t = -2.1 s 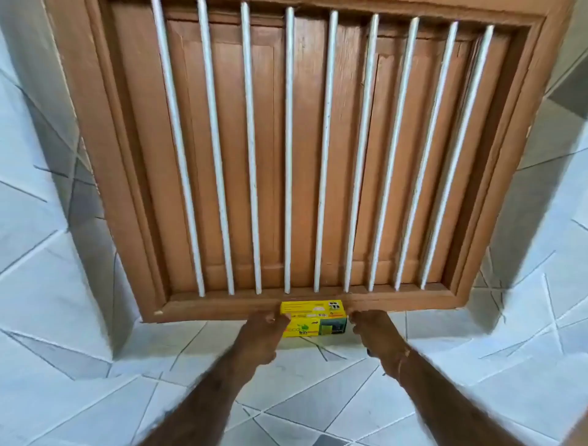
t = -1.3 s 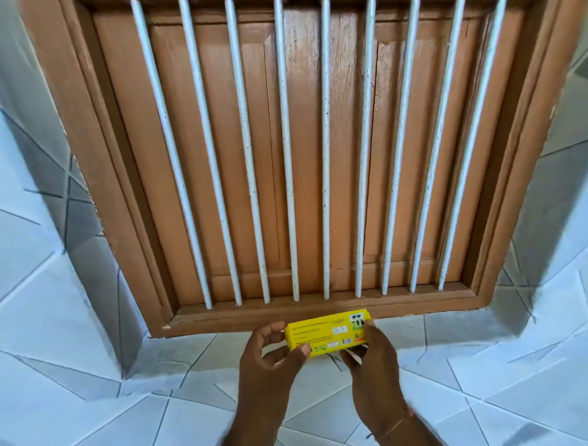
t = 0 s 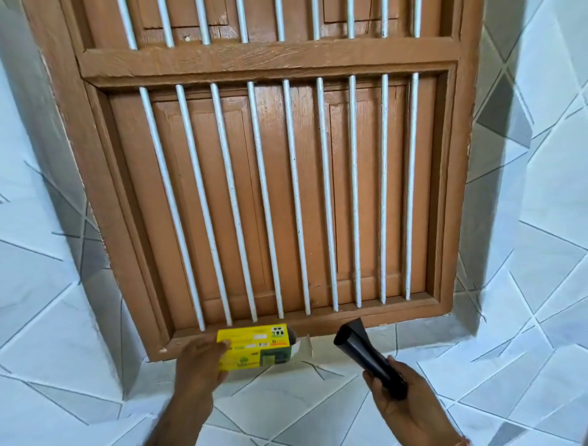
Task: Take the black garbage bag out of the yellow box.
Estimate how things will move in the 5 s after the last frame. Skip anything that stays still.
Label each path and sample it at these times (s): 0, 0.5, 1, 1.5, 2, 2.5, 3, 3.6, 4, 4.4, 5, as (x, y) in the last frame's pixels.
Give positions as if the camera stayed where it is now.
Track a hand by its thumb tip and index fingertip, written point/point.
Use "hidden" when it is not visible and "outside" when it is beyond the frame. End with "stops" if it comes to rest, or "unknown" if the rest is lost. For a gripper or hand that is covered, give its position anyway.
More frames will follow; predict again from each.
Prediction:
yellow cardboard box: (254, 347) (277, 346) (265, 351) stops
roll of black garbage bags: (370, 360) (367, 377) (327, 401) (331, 429) (350, 435) (344, 416) (353, 422) (374, 417) (351, 422) (374, 409) (363, 414)
black garbage bag: hidden hidden hidden (311, 382) (261, 398) (301, 444) outside (289, 426) outside (308, 422) (292, 428)
left hand: (228, 342)/(226, 337) (274, 331)/(270, 329) (324, 405)/(324, 402) (294, 361)/(299, 372) (183, 365)/(184, 370) (301, 378)/(295, 413) (319, 389)/(324, 383) (256, 399)/(247, 405) (314, 417)/(316, 402) (301, 394)/(295, 395) (280, 401)/(269, 403)
right hand: (383, 359)/(374, 360) (380, 366)/(381, 374) (333, 377)/(338, 387) (339, 364)/(303, 378) (327, 396)/(328, 399) (307, 398)/(303, 380) (314, 394)/(308, 384) (346, 388)/(335, 388) (314, 392)/(303, 389) (343, 383)/(334, 381) (338, 384)/(329, 388)

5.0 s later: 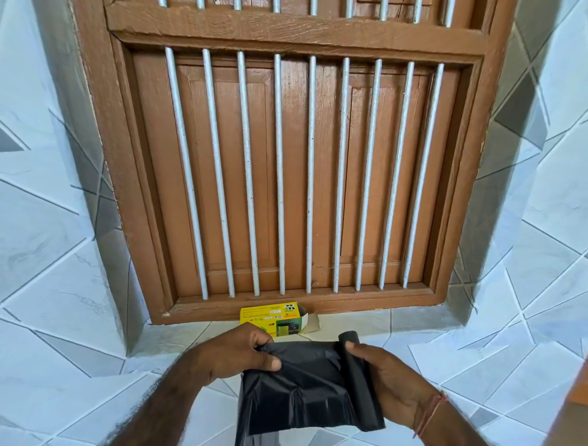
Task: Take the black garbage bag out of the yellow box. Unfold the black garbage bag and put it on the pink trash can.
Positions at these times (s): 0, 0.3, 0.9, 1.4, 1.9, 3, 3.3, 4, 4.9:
yellow cardboard box: (271, 318) (271, 318) (271, 318) (271, 318) (271, 318) (285, 318) (293, 325) (308, 335) (319, 328)
roll of black garbage bags: (361, 382) (361, 382) (361, 380) (351, 383) (341, 376) (372, 356) (386, 335) (352, 300) hidden
black garbage bag: (294, 389) (288, 389) (310, 393) (304, 401) (307, 406) (249, 379) (252, 375) (278, 396) (300, 391)
left hand: (284, 364)/(271, 366) (273, 376)/(261, 377) (316, 357)/(310, 361) (314, 358)/(300, 370) (313, 350)/(299, 367) (290, 327)/(306, 307) (281, 330)/(300, 311) (308, 345)/(313, 295) (329, 347)/(322, 307)
right hand: (340, 353)/(330, 358) (350, 361)/(337, 355) (346, 349)/(327, 353) (326, 360)/(320, 348) (321, 339)/(319, 337) (371, 345)/(379, 329) (385, 327)/(398, 322) (352, 291)/(367, 287) (347, 317)/(352, 308)

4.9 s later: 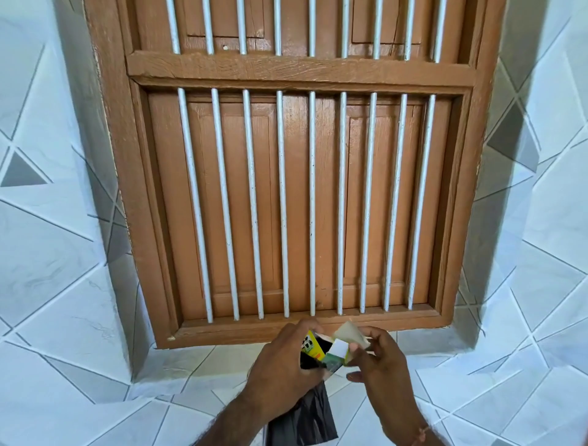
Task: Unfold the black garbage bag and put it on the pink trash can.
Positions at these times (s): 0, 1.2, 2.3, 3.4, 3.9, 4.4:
yellow cardboard box: (322, 352) (319, 348) (320, 350) (313, 340) stops
black garbage bag: (303, 418) (302, 420) (303, 421) (254, 405) (255, 392) outside
left hand: (332, 372)/(325, 331) (334, 359)/(322, 311) (309, 374)/(304, 346) (216, 329)/(227, 336) (214, 315)/(228, 322) (92, 335)/(121, 324)
right hand: (350, 341)/(354, 331) (318, 355)/(322, 342) (359, 343)/(352, 347) (329, 332)/(342, 334) outside/(256, 445) outside

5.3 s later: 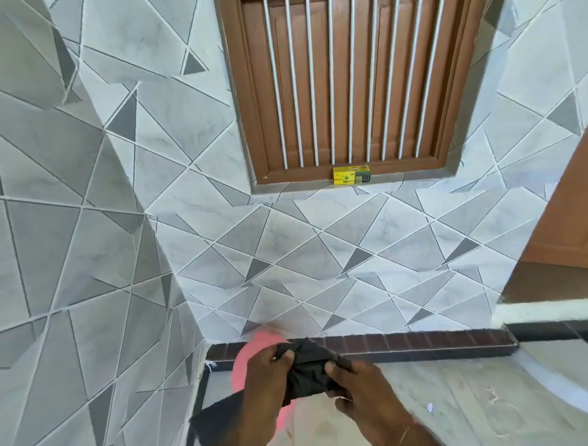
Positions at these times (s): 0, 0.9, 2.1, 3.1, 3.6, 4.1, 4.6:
black garbage bag: (306, 368) (345, 437) (333, 436) (351, 427) (334, 420) (351, 406) (333, 409)
left hand: (291, 355)/(299, 349) (302, 407)/(308, 386) (300, 384)/(314, 379) (255, 423)/(263, 417) (234, 397)/(245, 377) (236, 419)/(239, 407) (215, 371)/(217, 375)
right hand: (322, 369)/(318, 370) (380, 442)/(387, 440) (353, 414)/(366, 418) (449, 385)/(432, 365) (420, 389)/(422, 387) (464, 371)/(460, 369) (457, 380)/(441, 371)

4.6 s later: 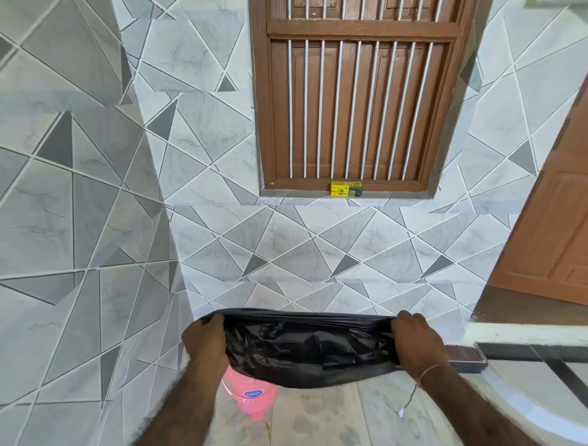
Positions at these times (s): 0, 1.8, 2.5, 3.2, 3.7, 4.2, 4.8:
black garbage bag: (311, 349) (307, 375) (297, 353) (263, 378) (238, 292) (258, 348) (240, 304)
left hand: (225, 313)/(225, 318) (223, 369)/(224, 356) (229, 347)/(216, 347) (184, 371)/(184, 365) (154, 288)/(154, 283) (195, 345)/(194, 344) (177, 321)/(179, 318)
right hand: (405, 335)/(394, 331) (392, 354)/(395, 347) (367, 348)/(377, 345) (358, 371)/(345, 355) (314, 276)/(314, 264) (303, 332)/(307, 327) (290, 291)/(290, 286)

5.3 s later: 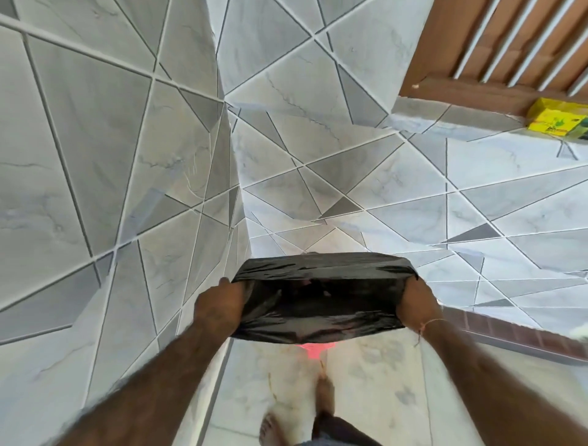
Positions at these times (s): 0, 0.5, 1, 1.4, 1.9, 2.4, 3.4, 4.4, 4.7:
black garbage bag: (322, 297) (307, 298) (305, 323) (325, 291) (326, 279) (326, 298) (314, 322) (317, 303) (317, 304)
left hand: (235, 308)/(235, 292) (232, 297)/(231, 284) (243, 312)/(241, 301) (273, 283)/(271, 280) (300, 286)/(296, 289) (310, 299)/(304, 304) (277, 324)/(269, 318) (294, 274)/(290, 285) (291, 280)/(289, 293)
right hand: (402, 301)/(403, 285) (386, 291)/(379, 280) (379, 302)/(374, 295) (381, 290)/(375, 280) (348, 288)/(348, 281) (347, 306)/(344, 297) (353, 328)/(358, 325) (341, 278)/(343, 290) (340, 278)/(343, 291)

